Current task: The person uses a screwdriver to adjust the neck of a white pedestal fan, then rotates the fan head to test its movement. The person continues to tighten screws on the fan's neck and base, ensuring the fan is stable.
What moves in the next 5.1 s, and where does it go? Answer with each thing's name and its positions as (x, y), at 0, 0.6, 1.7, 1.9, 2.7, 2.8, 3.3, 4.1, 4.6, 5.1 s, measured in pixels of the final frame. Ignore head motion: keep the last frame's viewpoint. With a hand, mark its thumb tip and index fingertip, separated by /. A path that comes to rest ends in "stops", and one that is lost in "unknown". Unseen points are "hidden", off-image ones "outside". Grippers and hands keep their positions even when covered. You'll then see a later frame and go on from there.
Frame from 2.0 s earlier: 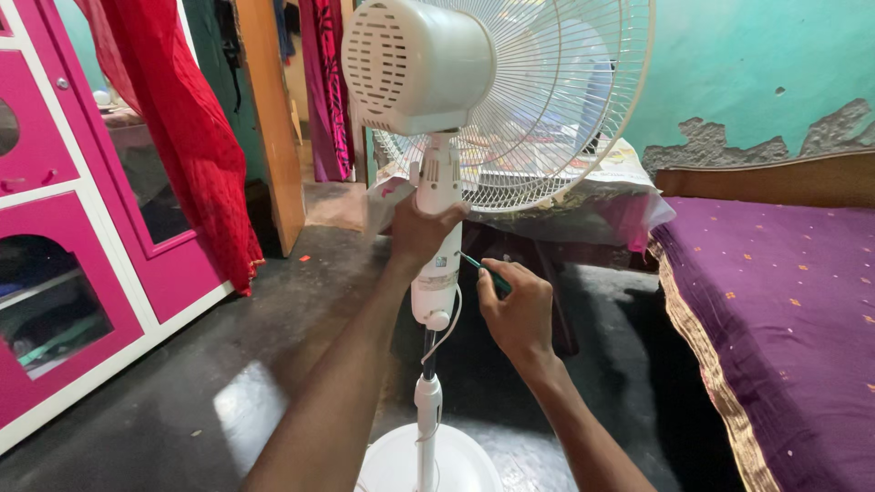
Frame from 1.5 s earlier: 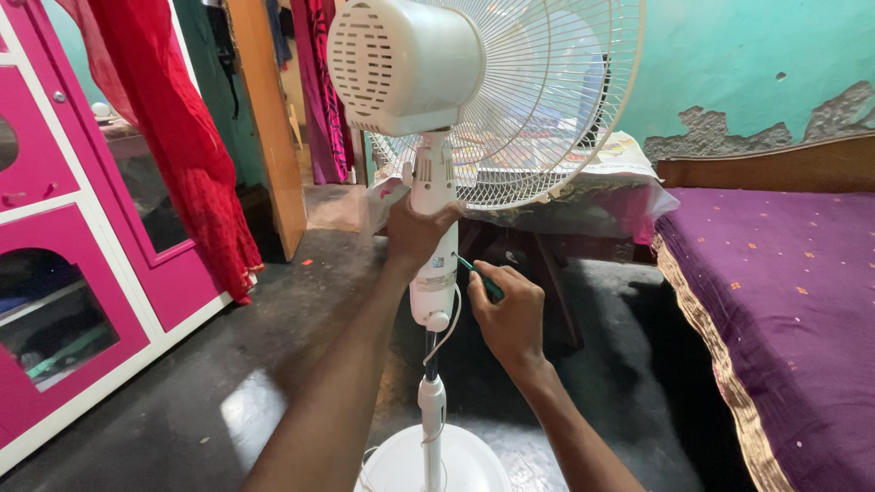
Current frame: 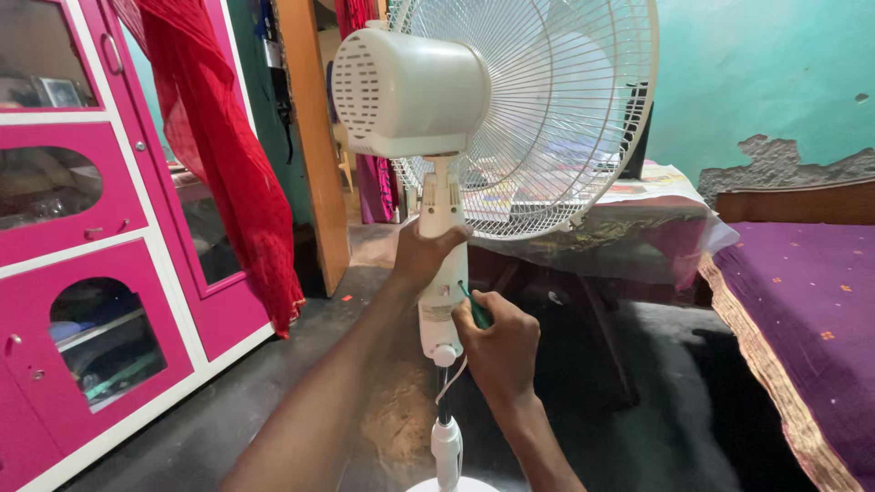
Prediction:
green screwdriver: (474, 306) (475, 307) (472, 290) (481, 290) (484, 301) (482, 297) (484, 299) (483, 300) (494, 300) (482, 302)
left hand: (468, 231)/(458, 229) (471, 231)/(458, 227) (475, 230)/(430, 232) (450, 266)/(408, 216) (480, 307)/(475, 275) (487, 310)/(473, 286) (467, 295)/(470, 284) (476, 302)/(471, 284) stops
right hand: (462, 301)/(473, 295) (463, 300)/(474, 296) (477, 302)/(480, 294) (483, 293)/(490, 297) (490, 306)/(500, 316) (492, 301)/(498, 311) (493, 296)/(500, 313) (491, 302)/(498, 300) (490, 301)/(503, 301) (489, 301)/(496, 317)

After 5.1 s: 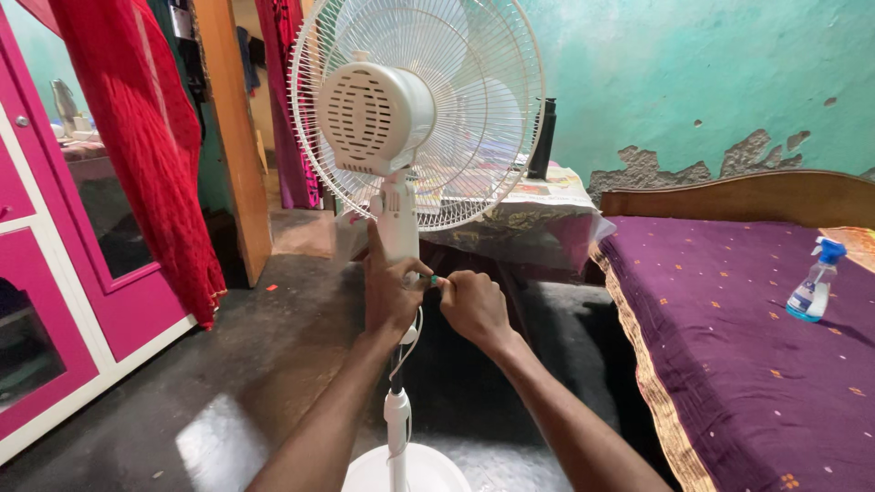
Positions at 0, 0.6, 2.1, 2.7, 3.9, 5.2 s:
left hand: (431, 284)/(426, 269) (430, 281)/(429, 267) (425, 283)/(424, 268) (425, 273)/(425, 248) (405, 232)/(403, 242) (413, 234)/(404, 241)
right hand: (441, 279)/(446, 292) (442, 285)/(448, 288) (442, 265)/(438, 288) (449, 279)/(450, 277) (434, 274)/(432, 278) (426, 266)/(433, 280)

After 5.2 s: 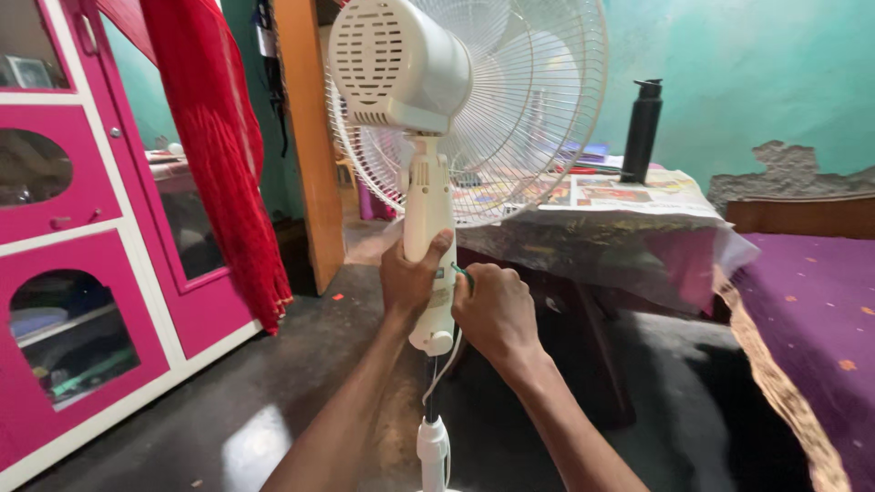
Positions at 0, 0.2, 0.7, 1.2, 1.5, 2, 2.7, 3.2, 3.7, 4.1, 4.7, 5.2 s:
green screwdriver: (463, 275) (467, 276) (471, 288) (471, 272) (475, 280) (486, 287) (476, 285) (483, 290) (483, 289) (479, 287) (470, 291) (470, 283)
left hand: (446, 231)/(438, 241) (450, 240)/(433, 248) (469, 294)/(466, 271) (460, 278)/(461, 268) (461, 278)/(461, 265) stops
right hand: (460, 275)/(469, 294) (466, 280)/(473, 290) (473, 286)/(474, 289) (476, 266)/(495, 268) (486, 282)/(496, 287) (490, 300)/(505, 288) (490, 287)/(495, 290) (483, 302)/(493, 279) (491, 283)/(499, 305) (489, 289)/(500, 308) (477, 297)/(480, 288) (482, 289)/(486, 291)

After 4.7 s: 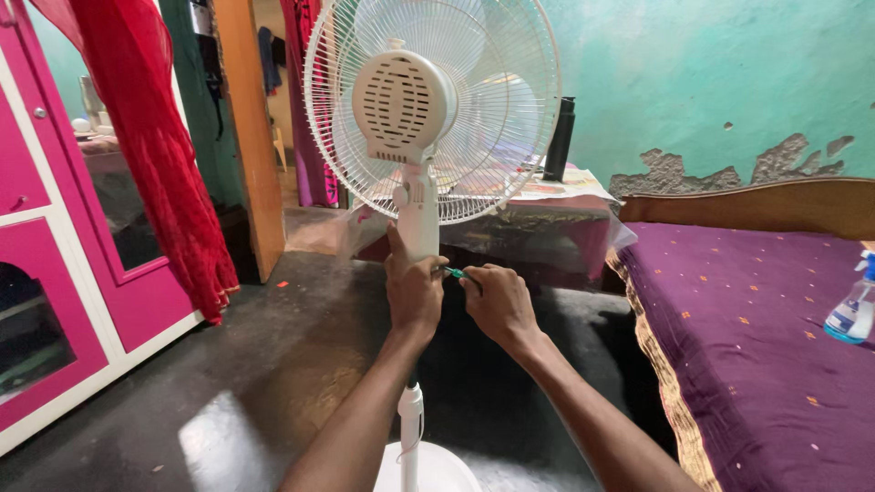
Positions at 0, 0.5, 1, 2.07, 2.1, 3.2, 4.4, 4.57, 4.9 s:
green screwdriver: (455, 273) (454, 266) (454, 271) (460, 270) (459, 270) (453, 269) (528, 284) (706, 342) outside
left hand: (443, 270)/(443, 260) (445, 269)/(444, 256) (444, 273)/(446, 258) (443, 270)/(441, 259) (444, 270)/(441, 259) (446, 273)/(445, 260) (439, 273)/(436, 264) (439, 270)/(435, 257) (454, 230)/(392, 209)
right hand: (461, 278)/(462, 272) (463, 272)/(465, 273) (460, 276)/(473, 287) (464, 275)/(467, 265) (467, 278)/(467, 265) (459, 273)/(466, 277) (540, 278)/(531, 304) (686, 329)/(682, 344) (870, 418)/outside

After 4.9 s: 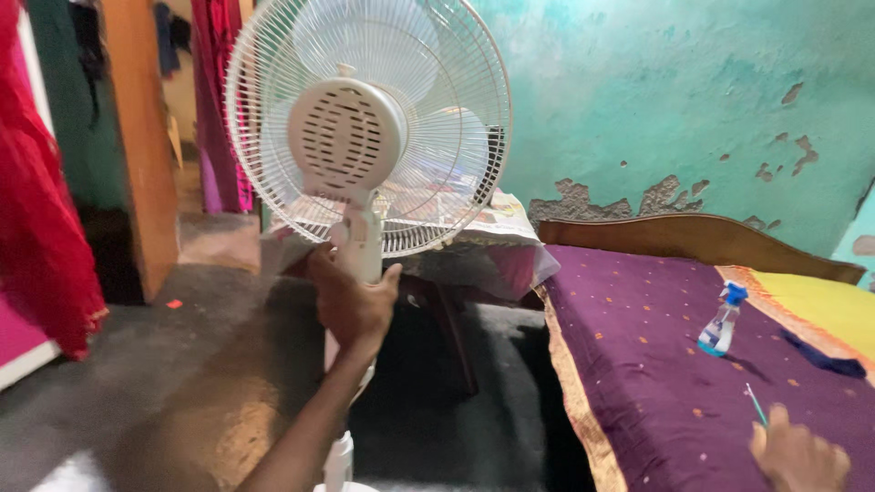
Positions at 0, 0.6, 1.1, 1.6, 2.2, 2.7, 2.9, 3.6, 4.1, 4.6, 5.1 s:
white pedestal fan: (358, 221) (343, 136) (359, 141) (373, 150) (389, 165) (385, 179) (389, 183) (399, 182) (390, 188) stops
green screwdriver: (757, 407) hidden hidden (771, 454) stops
left hand: (398, 268)/(331, 247) (354, 156)/(242, 106) (403, 98)/(305, 82) (360, 92)/(303, 90) (320, 119)/(369, 118) (330, 101)/(324, 158) (345, 122)/(339, 163) (348, 131)/(345, 113) (263, 71)/(273, 75) outside outside
right hand: (741, 425)/(765, 417) (585, 228)/(595, 214) outside (435, 24)/outside outside/(522, 36) outside/(514, 53) outside/(517, 42) outside outside (727, 138)/(682, 185) outside

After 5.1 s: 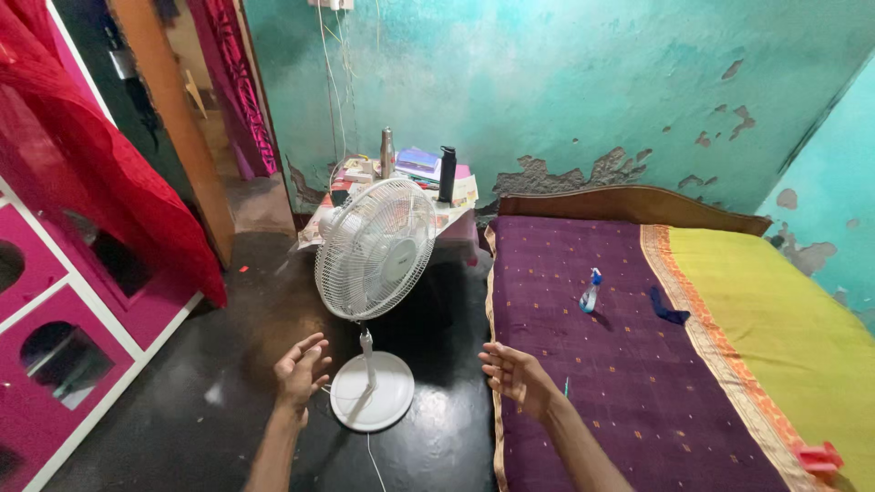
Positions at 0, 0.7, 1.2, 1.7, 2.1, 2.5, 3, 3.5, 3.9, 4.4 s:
left hand: (316, 346)/(320, 335) (318, 338)/(332, 319) (294, 372)/(326, 320) (305, 364)/(335, 318) (310, 358)/(338, 317) (322, 355)/(345, 322) (326, 350)/(348, 318) (418, 335)/(386, 300) (387, 355)/(379, 307) (382, 352)/(374, 306)
right hand: (498, 343)/(484, 345) (590, 328)/(570, 318) (670, 357)/(619, 324) (669, 372)/(622, 335) (664, 377)/(619, 340) (661, 377)/(619, 343) (660, 374)/(619, 341) (568, 351)/(597, 332) (568, 374)/(578, 331) (581, 382)/(594, 340)

